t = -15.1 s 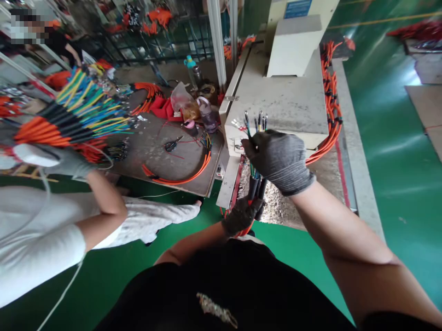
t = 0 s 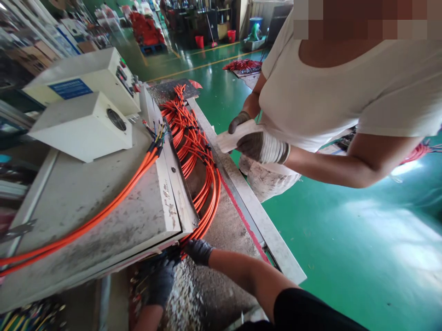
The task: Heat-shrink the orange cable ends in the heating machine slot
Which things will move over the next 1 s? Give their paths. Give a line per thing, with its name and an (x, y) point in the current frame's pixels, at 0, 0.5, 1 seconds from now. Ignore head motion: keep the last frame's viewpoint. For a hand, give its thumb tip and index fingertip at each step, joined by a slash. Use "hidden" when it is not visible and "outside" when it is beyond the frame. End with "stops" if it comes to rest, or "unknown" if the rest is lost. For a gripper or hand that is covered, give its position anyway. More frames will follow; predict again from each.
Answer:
left hand: (170, 264)/(174, 262) (196, 286)/(193, 286) (196, 288)/(194, 284)
right hand: (187, 251)/(188, 249) (215, 242)/(210, 238) (216, 243)/(210, 238)

